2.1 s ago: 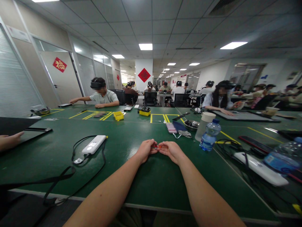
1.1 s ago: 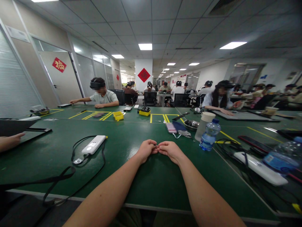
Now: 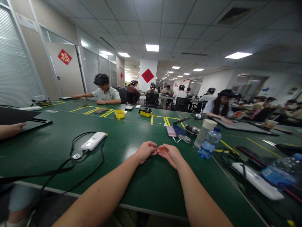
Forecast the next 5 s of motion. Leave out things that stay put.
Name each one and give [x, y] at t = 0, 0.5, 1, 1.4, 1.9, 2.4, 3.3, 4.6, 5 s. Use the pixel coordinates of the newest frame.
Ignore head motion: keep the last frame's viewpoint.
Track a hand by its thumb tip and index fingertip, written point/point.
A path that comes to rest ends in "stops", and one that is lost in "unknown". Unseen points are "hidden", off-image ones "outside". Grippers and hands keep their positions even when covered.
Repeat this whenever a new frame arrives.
right hand: [163, 144]/[161, 147] [163, 146]/[161, 147] [160, 150]/[160, 147] [165, 142]/[161, 147] [162, 147]/[160, 147] [159, 150]/[160, 147] [162, 146]/[160, 148] [162, 147]/[160, 147] [160, 150]/[160, 147]

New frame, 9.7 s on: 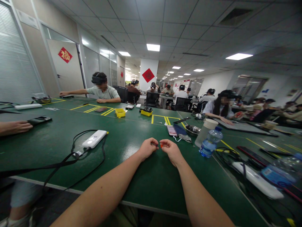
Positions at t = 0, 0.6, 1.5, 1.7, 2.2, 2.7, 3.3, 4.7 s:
left hand: [156, 149]/[158, 145] [159, 146]/[159, 142] [159, 144]/[157, 141] [159, 144]/[158, 141] [159, 144]/[158, 142] [160, 145]/[160, 143] [159, 144]/[160, 140] [159, 150]/[156, 151]

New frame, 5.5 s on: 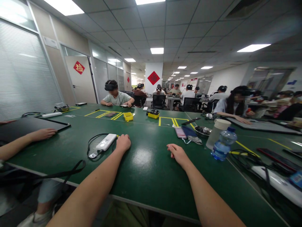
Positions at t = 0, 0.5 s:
left hand: [128, 139]/[128, 139] [119, 131]/[123, 133]

